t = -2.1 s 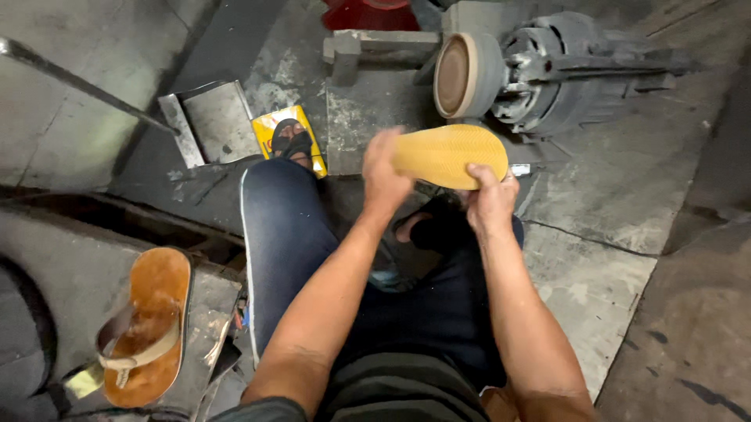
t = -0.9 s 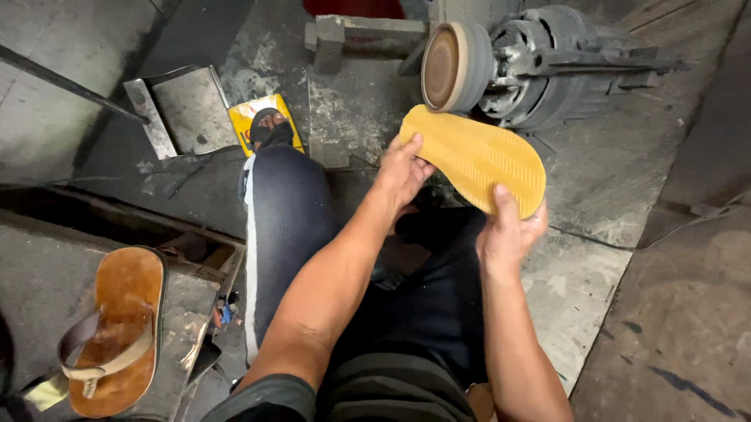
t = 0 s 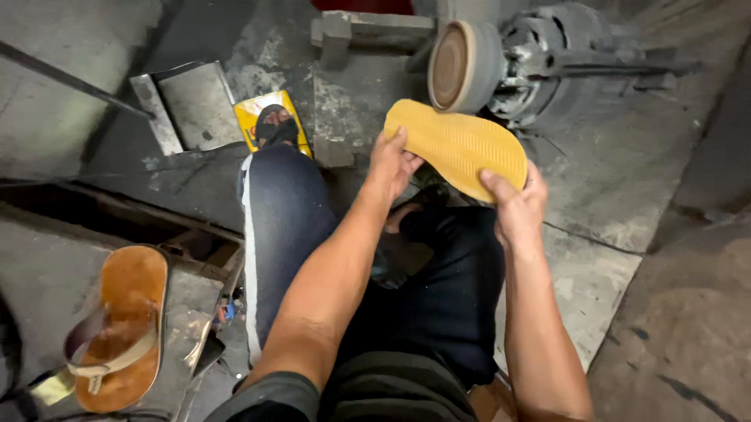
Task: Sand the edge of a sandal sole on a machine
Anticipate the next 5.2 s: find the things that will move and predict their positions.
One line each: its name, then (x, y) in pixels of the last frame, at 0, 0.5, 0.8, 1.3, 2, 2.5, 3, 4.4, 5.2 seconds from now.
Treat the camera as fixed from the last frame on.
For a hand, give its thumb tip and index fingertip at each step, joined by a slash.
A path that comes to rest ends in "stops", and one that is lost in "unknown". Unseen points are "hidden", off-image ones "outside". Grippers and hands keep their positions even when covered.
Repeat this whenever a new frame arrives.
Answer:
brown flip-flop with tan strap and yellow sole: (458, 148) (456, 221) (445, 211) (426, 180) (424, 182) (419, 188) (411, 169) (395, 151) (414, 148)
left hand: (403, 126)/(398, 122) (447, 159)/(446, 134) (438, 155)/(437, 136) (421, 122)/(423, 124) (423, 124)/(425, 125) (430, 127)/(429, 123) (435, 167)/(408, 129) (397, 173)/(415, 140) (417, 186)/(420, 142)
right hand: (481, 174)/(504, 156) (491, 276)/(478, 270) (450, 176)/(462, 157) (422, 146)/(428, 149) (419, 148)/(428, 147) (429, 159)/(429, 153) (418, 131)/(424, 133) (421, 140)/(433, 140) (423, 128)/(429, 131)

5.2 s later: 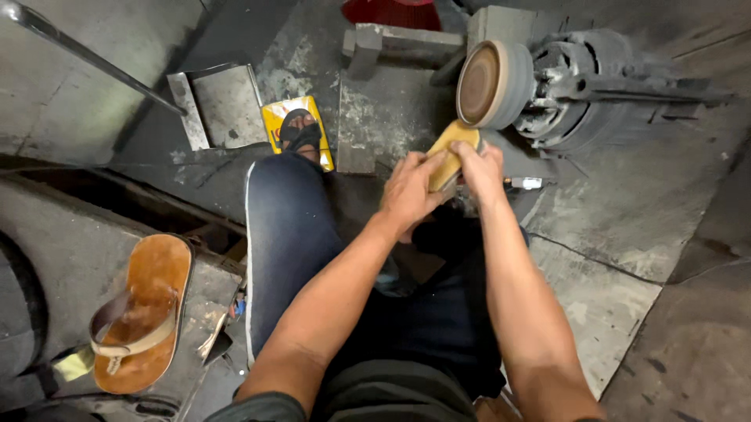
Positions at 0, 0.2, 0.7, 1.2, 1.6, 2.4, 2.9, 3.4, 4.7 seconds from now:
brown flip-flop with tan strap and yellow sole: (441, 162) (433, 163) (453, 145) (422, 177) (437, 184) (437, 158) (446, 151) (466, 152) (489, 176)
left hand: (442, 198)/(448, 156) (441, 192)/(446, 154) (447, 170)/(475, 154) (416, 167)/(403, 148) (411, 158)/(406, 146) (425, 154)/(418, 162) (431, 151)/(426, 158) (451, 147)/(444, 149) (468, 168)/(465, 170)
right hand: (452, 143)/(457, 146) (450, 145)/(453, 150) (479, 158)/(484, 161) (490, 211)/(512, 198) (478, 218)/(490, 198) (456, 154)/(461, 166) (468, 150)/(470, 167) (487, 160)/(484, 165) (502, 202)/(510, 203)

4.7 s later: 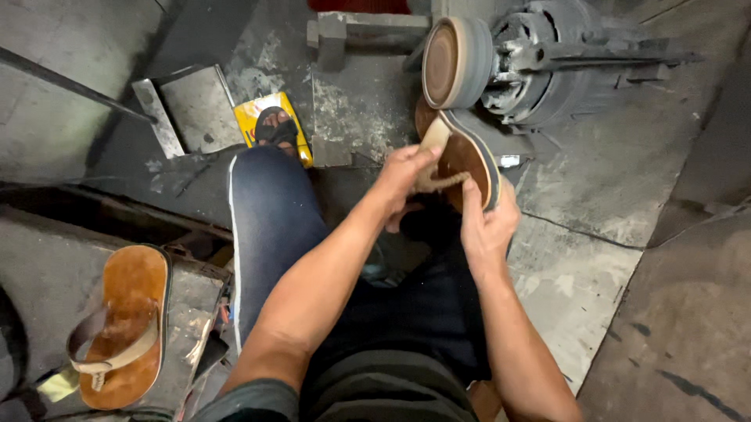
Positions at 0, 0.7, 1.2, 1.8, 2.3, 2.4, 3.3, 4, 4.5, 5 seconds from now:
brown flip-flop with tan strap and yellow sole: (458, 155) (449, 203) (441, 184) (450, 181) (429, 175) (430, 175) (451, 140) (432, 129) (448, 138) (412, 127)
left hand: (438, 149)/(437, 152) (437, 198)/(428, 201) (428, 172)/(426, 169) (435, 195)/(431, 192) (439, 169)/(422, 130) (436, 163)/(418, 126) (434, 169)/(446, 120) (416, 160)/(425, 119) (437, 153)/(462, 139) (410, 155)/(397, 109)
right hand: (468, 180)/(477, 180) (441, 150)/(452, 141) (422, 134)/(428, 129) (446, 166)/(458, 147) (427, 130)/(441, 148) (428, 125)/(440, 142) (447, 133)/(455, 140) (432, 121)/(437, 144) (458, 149)/(465, 145) (426, 129)/(429, 133)

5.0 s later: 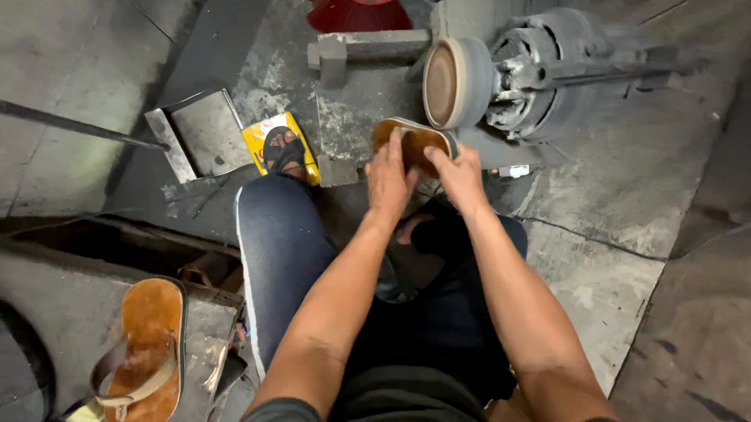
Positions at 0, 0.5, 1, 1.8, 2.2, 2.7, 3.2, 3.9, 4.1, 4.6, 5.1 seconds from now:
brown flip-flop with tan strap and yellow sole: (414, 145) (429, 145) (459, 166) (452, 160) (448, 153) (480, 217) (470, 225) (450, 178) (441, 166) (459, 162) (457, 158)
left hand: (414, 172)/(398, 129) (429, 169)/(413, 123) (448, 193)/(443, 144) (444, 191)/(432, 143) (441, 180)/(424, 135) (461, 235)/(466, 197) (427, 197)/(432, 157) (402, 148)/(390, 142) (398, 142)/(387, 148) (419, 137)/(418, 138) (420, 134)/(419, 144)
right hand: (428, 147)/(432, 151) (442, 147)/(444, 152) (473, 183)/(479, 181) (461, 177)/(470, 173) (457, 161)/(462, 157) (523, 240)/(519, 221) (487, 218)/(458, 192) (483, 199)/(489, 180) (465, 176)/(474, 164) (481, 168)/(489, 154) (478, 162)/(485, 149)

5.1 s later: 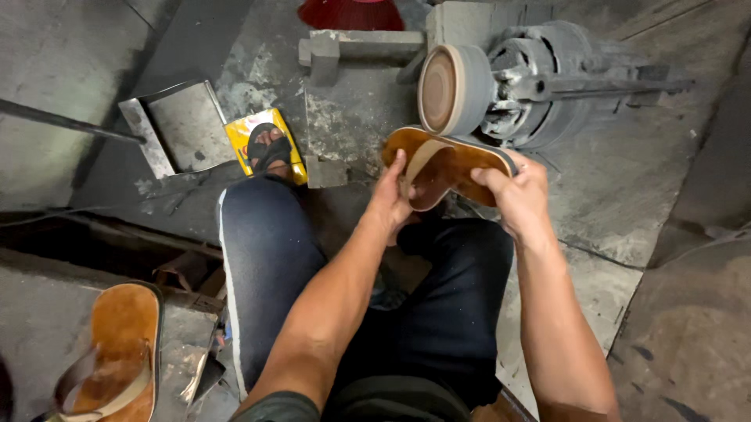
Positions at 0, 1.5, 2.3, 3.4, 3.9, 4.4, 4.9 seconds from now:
brown flip-flop with tan strap and yellow sole: (448, 165) (469, 212) (428, 185) (422, 207) (418, 194) (435, 191) (416, 176)
left hand: (411, 140)/(409, 149) (436, 160)/(431, 144) (423, 129)/(412, 144) (431, 162)/(418, 158) (425, 152)/(412, 145) (445, 178)/(437, 149) (428, 196)/(404, 146)
right hand: (470, 171)/(476, 159) (491, 255)/(510, 238) (410, 155)/(417, 151) (422, 169)/(429, 178) (421, 161)/(429, 174) (443, 176)/(450, 190) (418, 144)/(427, 160)

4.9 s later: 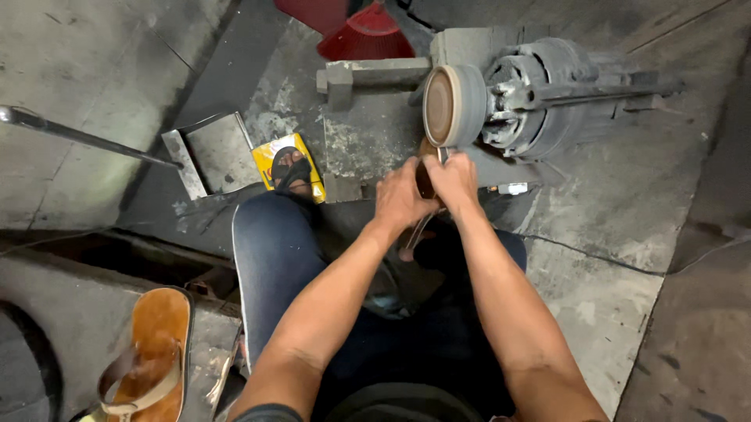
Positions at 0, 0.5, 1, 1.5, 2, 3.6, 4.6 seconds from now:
brown flip-flop with tan strap and yellow sole: (427, 188) (438, 179) (424, 175) (422, 160) (445, 190) (356, 233) hidden
brown flip-flop with tan strap and yellow sole: (153, 363) (153, 363) (153, 363) (153, 363) (153, 363) (153, 363) (434, 204)
left hand: (439, 206)/(415, 160) (437, 215)/(426, 167) (422, 200)/(432, 169) (419, 191)/(430, 157) (436, 221)/(455, 196) (207, 320)/(158, 296) outside/(461, 416)
right hand: (428, 158)/(438, 173) (435, 173)/(442, 180) (437, 177)/(445, 179) (434, 165)/(440, 168) (459, 217)/(472, 211) (405, 288)/(346, 271) (413, 321)/(414, 274)

